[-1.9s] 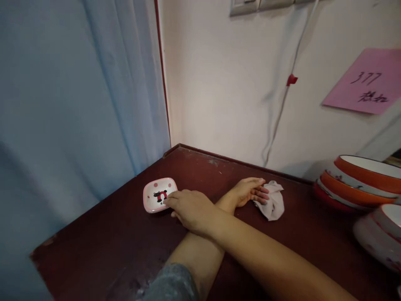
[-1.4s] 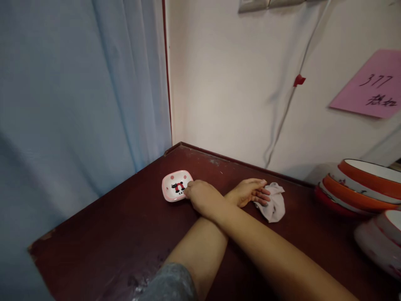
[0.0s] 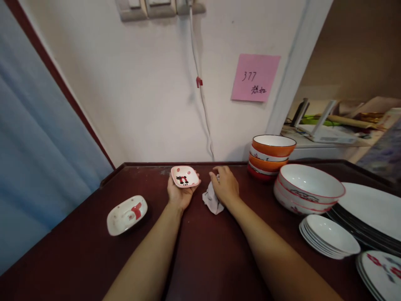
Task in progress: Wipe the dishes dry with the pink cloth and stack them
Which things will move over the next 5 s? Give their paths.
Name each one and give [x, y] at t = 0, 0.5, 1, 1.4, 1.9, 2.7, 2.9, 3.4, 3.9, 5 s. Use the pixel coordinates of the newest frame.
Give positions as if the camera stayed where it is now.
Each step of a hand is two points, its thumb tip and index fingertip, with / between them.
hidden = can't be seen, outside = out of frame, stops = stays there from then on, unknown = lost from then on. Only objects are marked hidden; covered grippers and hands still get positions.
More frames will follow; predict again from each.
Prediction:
small pink square dish with cat picture: [185, 176] [190, 177] [191, 176] [194, 178] [201, 172] [196, 171] stops
pale pink cloth: [212, 199] [202, 165] [193, 178] [201, 178] [202, 176] [198, 177] [201, 185] [201, 187] [203, 191] [201, 189]
left hand: [174, 172]/[188, 169] [182, 170]/[195, 167] [180, 171]/[192, 171] [185, 172]/[195, 175] [200, 175]/[203, 171] [186, 168]/[203, 169] [199, 173]/[201, 168] [190, 169]/[201, 170] [198, 172]/[202, 170] [186, 169]/[202, 169]
right hand: [210, 175]/[211, 171] [206, 174]/[205, 167] [187, 191]/[193, 190] [188, 195]/[185, 185] [205, 176]/[202, 175] [200, 183]/[198, 183] [202, 180]/[200, 179] [198, 183]/[199, 181] [201, 181]/[199, 179] [198, 185]/[196, 182]

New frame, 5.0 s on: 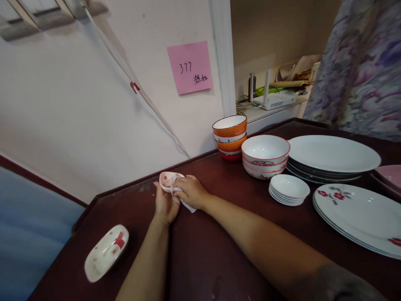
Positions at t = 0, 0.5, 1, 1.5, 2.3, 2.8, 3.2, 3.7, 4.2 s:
small pink square dish with cat picture: [170, 181] [170, 180] [173, 177] [163, 186] [165, 187] [164, 186] [164, 189] [163, 186] [169, 186]
pale pink cloth: [180, 194] [181, 194] [183, 194] [164, 184] [169, 177] [169, 187] [174, 178] [182, 184] [190, 192]
left hand: [158, 181]/[174, 175] [163, 180]/[174, 176] [169, 180]/[174, 175] [152, 184]/[166, 174] [151, 184]/[166, 173] [148, 186]/[165, 177] [155, 182]/[168, 177] [148, 186]/[165, 177] [150, 185]/[166, 175]
right hand: [175, 193]/[172, 191] [174, 193]/[172, 190] [176, 188]/[173, 185] [174, 197]/[166, 188] [175, 198]/[166, 186] [175, 198]/[170, 195] [171, 203]/[161, 193] [178, 182]/[183, 188] [185, 176]/[183, 168]

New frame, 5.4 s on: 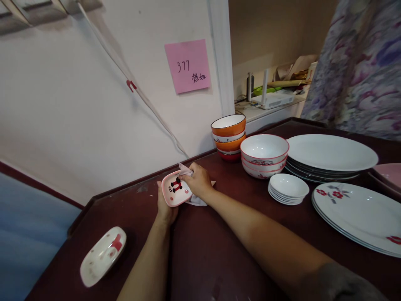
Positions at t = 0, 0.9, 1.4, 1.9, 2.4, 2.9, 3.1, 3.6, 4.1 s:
small pink square dish with cat picture: [176, 188] [179, 190] [182, 179] [172, 183] [177, 180] [179, 182] [174, 182] [180, 183] [160, 183]
pale pink cloth: [194, 192] [192, 193] [194, 194] [190, 200] [192, 198] [190, 199] [188, 203] [190, 201] [185, 205]
left hand: [160, 181]/[177, 176] [169, 180]/[181, 177] [166, 180]/[176, 173] [172, 182]/[169, 176] [181, 184]/[175, 176] [178, 183]/[174, 178] [176, 184]/[171, 179] [179, 184]/[176, 182] [166, 185]/[164, 181]
right hand: [181, 176]/[189, 175] [183, 175]/[182, 174] [191, 169]/[190, 171] [182, 176]/[184, 177] [188, 170]/[189, 170] [190, 171]/[190, 171] [183, 175]/[187, 174] [189, 171]/[191, 170] [176, 180]/[183, 186]

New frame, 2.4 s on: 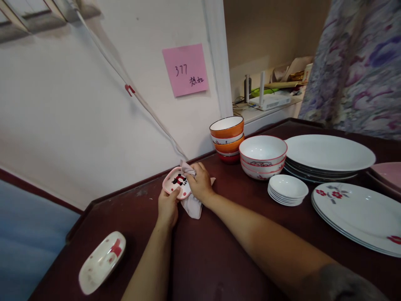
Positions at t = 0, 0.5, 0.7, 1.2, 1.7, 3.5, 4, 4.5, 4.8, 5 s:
small pink square dish with cat picture: [177, 183] [179, 184] [174, 185] [180, 186] [160, 186] hidden hidden [162, 194] [159, 189] [170, 182]
pale pink cloth: [192, 201] [190, 202] [188, 206] [190, 203] [185, 208] [183, 211] [178, 211] [187, 225] [185, 230] [185, 217]
left hand: [181, 186]/[175, 179] [178, 186]/[174, 181] [176, 187]/[171, 182] [179, 187]/[176, 184] [166, 188]/[164, 184] unknown
right hand: [188, 172]/[188, 172] [189, 173]/[190, 173] [183, 177]/[186, 177] [189, 173]/[191, 172] [175, 183]/[183, 188] [160, 189]/[149, 183] [159, 182]/[151, 183] [169, 194]/[165, 193] [167, 192]/[167, 194] [177, 180]/[176, 184]

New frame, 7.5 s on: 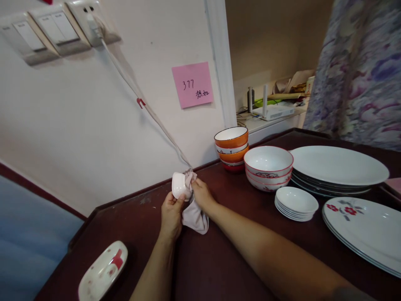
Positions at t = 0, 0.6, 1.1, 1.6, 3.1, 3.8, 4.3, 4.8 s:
small pink square dish with cat picture: [180, 186] [182, 184] [183, 182] [171, 195] [171, 199] [174, 196] [169, 198] [180, 197]
pale pink cloth: [194, 211] [196, 229] [201, 227] [205, 236] [191, 230] [192, 232] [191, 226] [195, 221]
left hand: [185, 194]/[183, 189] [188, 202]/[185, 193] [169, 196]/[160, 189] [151, 198]/[168, 188] [157, 198]/[172, 194] [161, 195]/[174, 191] [153, 196]/[165, 188] [183, 196]/[180, 194]
right hand: [191, 181]/[185, 181] [184, 188]/[179, 195] [186, 191]/[183, 195] [173, 205]/[177, 212] [171, 216]/[162, 211] [174, 203]/[168, 205] [183, 190]/[183, 192] [188, 184]/[191, 184]

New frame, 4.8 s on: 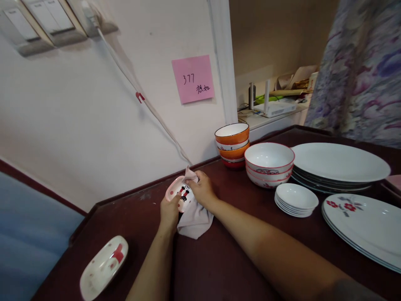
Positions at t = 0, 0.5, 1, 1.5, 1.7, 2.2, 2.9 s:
small pink square dish with cat picture: [180, 193] [173, 191] [176, 191] [163, 191] [173, 201] [167, 198] [170, 197]
pale pink cloth: [195, 217] [191, 226] [194, 230] [189, 211] [187, 224] [187, 233] [201, 216]
left hand: [183, 192]/[180, 190] [174, 191]/[173, 189] [174, 192]/[172, 189] [170, 192]/[169, 189] [178, 190]/[176, 190] [163, 190]/[159, 194] [163, 192]/[158, 197]
right hand: [188, 180]/[191, 180] [186, 186]/[190, 185] [186, 190]/[188, 188] [192, 173]/[188, 170] [176, 183]/[168, 182] [183, 181]/[166, 196] [182, 181]/[180, 178]

